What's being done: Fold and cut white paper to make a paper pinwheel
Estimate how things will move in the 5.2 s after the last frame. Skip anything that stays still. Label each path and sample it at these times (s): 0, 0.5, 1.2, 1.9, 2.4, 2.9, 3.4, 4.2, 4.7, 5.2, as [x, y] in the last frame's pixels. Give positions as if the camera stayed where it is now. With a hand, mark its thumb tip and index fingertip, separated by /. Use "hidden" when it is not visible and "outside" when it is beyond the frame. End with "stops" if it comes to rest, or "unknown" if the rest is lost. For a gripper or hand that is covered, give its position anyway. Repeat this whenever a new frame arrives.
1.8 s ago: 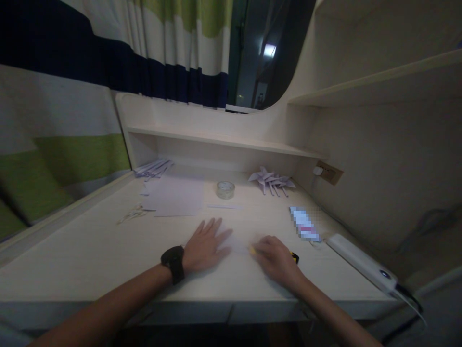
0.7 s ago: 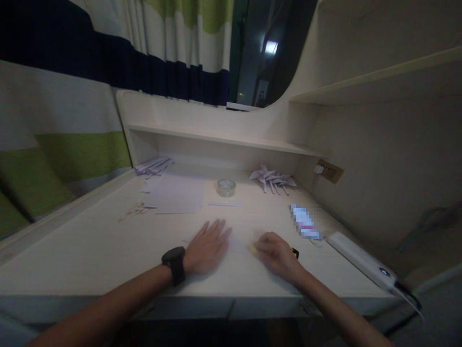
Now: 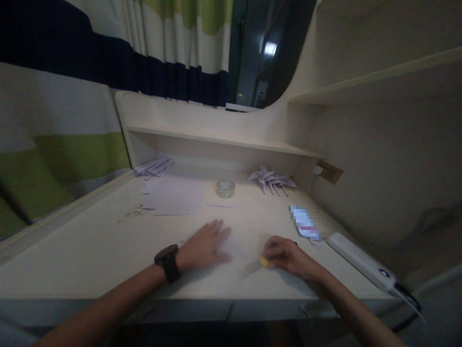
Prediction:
yellow and black utility knife: [273, 259] [279, 249] [267, 234] [254, 241] [252, 248] [252, 252] [252, 251] [251, 252] [251, 253] [250, 262]
white paper folded into a triangle: [226, 243] [223, 221] [217, 225] [223, 228] [221, 239] stops
left hand: [229, 259]/[231, 230] [221, 223]/[219, 231] [211, 210]/[212, 214] [222, 231]/[220, 241] [232, 249]/[240, 232] [228, 247]/[228, 225] unknown
right hand: [266, 264]/[262, 262] [274, 254]/[268, 249] [263, 235]/[262, 228] [247, 241]/[245, 240] [244, 247]/[245, 248] [245, 252]/[244, 248] [245, 252]/[242, 251] [243, 257]/[237, 251] [243, 252]/[243, 254] [246, 264]/[241, 263]

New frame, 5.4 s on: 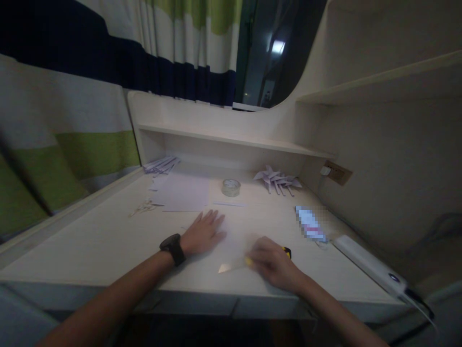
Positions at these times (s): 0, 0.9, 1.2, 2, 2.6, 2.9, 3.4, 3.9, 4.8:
yellow and black utility knife: [256, 259] [289, 242] stops
white paper folded into a triangle: [225, 237] [228, 235] [230, 230] [231, 240] [234, 219] [238, 212] [238, 207] [235, 216] [231, 214]
left hand: [225, 235]/[225, 217] [223, 221]/[225, 211] [230, 222]/[228, 215] [231, 221]/[234, 222] [217, 208]/[220, 202] [216, 210]/[220, 208] [223, 211]/[220, 216] [227, 223]/[228, 210] [231, 225]/[232, 214]
right hand: [253, 264]/[247, 261] [251, 222]/[248, 220] [233, 219]/[233, 217] [235, 219]/[238, 219] [259, 226]/[252, 225] [259, 219]/[257, 218] [259, 218]/[259, 217] [256, 221]/[261, 216] [234, 221]/[235, 218]

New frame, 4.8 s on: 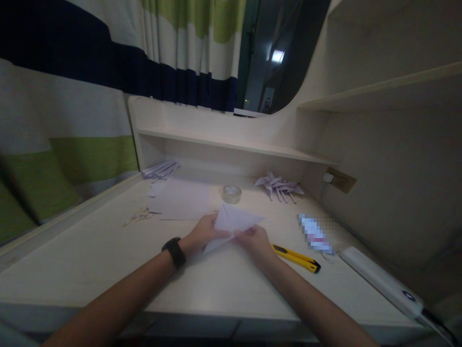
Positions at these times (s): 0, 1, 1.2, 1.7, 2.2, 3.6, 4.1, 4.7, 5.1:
yellow and black utility knife: [291, 255] [291, 255] [291, 255] [291, 255] [291, 255] [295, 242] [288, 245] [274, 258] [272, 262]
white paper folded into a triangle: [232, 224] [233, 220] [235, 222] [249, 212] [235, 222] [226, 242] [229, 248] [227, 255] [224, 250]
left hand: [232, 235]/[233, 223] [228, 237]/[229, 225] [232, 238]/[232, 226] [227, 229]/[223, 218] [231, 236]/[230, 228] [214, 249]/[225, 226] [223, 260]/[232, 228] [230, 239]/[232, 227] [226, 233]/[226, 226]
right hand: [235, 231]/[236, 227] [249, 224]/[255, 217] [233, 234]/[238, 238] [249, 220]/[250, 226] [235, 233]/[238, 241] [285, 251]/[281, 237] [288, 247]/[285, 246] [274, 263]/[265, 255] [269, 266]/[262, 259]

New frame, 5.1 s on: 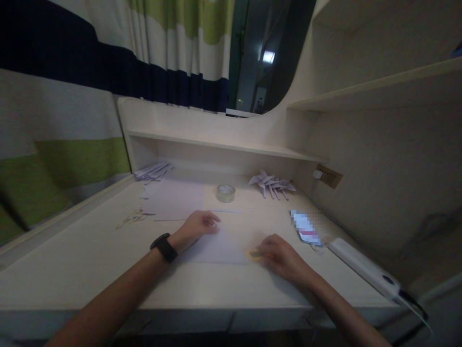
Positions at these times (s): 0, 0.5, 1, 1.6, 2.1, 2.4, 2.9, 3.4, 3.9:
left hand: [219, 230]/[220, 223] [221, 236]/[225, 230] [232, 258]/[239, 244] unknown
right hand: [261, 259]/[255, 254] [262, 261]/[256, 257] [261, 264]/[258, 263] [252, 267]/[241, 258] [248, 275]/[240, 266] [250, 274]/[241, 267] [250, 265]/[245, 262] stops

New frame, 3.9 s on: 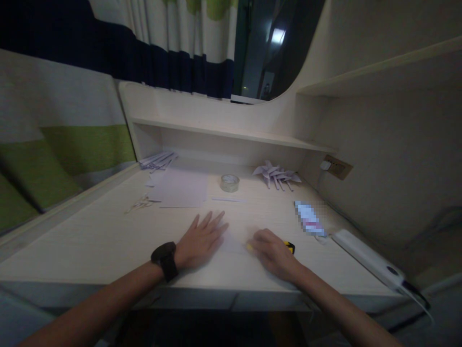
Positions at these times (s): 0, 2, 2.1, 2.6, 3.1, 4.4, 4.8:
yellow and black utility knife: [260, 247] [269, 252] [269, 252] [274, 234] [259, 237] [258, 245] [258, 245]
white paper folded into a triangle: [227, 240] [228, 224] [228, 220] [222, 224] hidden [224, 237] [224, 236]
left hand: [223, 240]/[230, 226] [223, 224]/[222, 226] [221, 219]/[221, 222] [215, 215]/[211, 221] unknown
right hand: [255, 250]/[249, 249] [267, 257]/[258, 251] [267, 257]/[258, 251] [270, 235]/[264, 228] [254, 238]/[251, 237] [251, 246]/[248, 247] [252, 248]/[245, 243]

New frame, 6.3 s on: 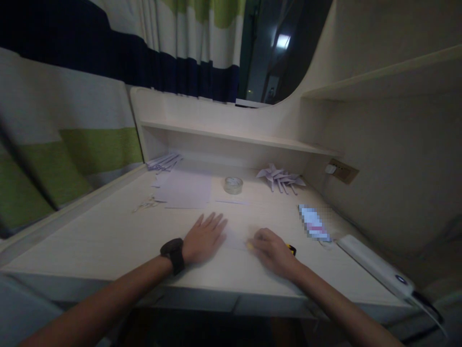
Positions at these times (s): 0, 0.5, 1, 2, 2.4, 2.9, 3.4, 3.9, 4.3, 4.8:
yellow and black utility knife: [261, 247] [260, 246] [260, 246] [274, 247] [282, 237] [272, 215] stops
white paper folded into a triangle: [228, 238] hidden hidden [226, 235] [225, 234] [225, 233] [224, 232] [222, 226] stops
right hand: [254, 250]/[249, 247] [254, 248]/[249, 248] [255, 248]/[251, 248] [268, 251]/[264, 246] [283, 243]/[280, 236] [269, 213]/[272, 216] [254, 210]/[251, 209] [223, 206]/[226, 209] [223, 208]/[226, 209] [224, 215]/[225, 212]

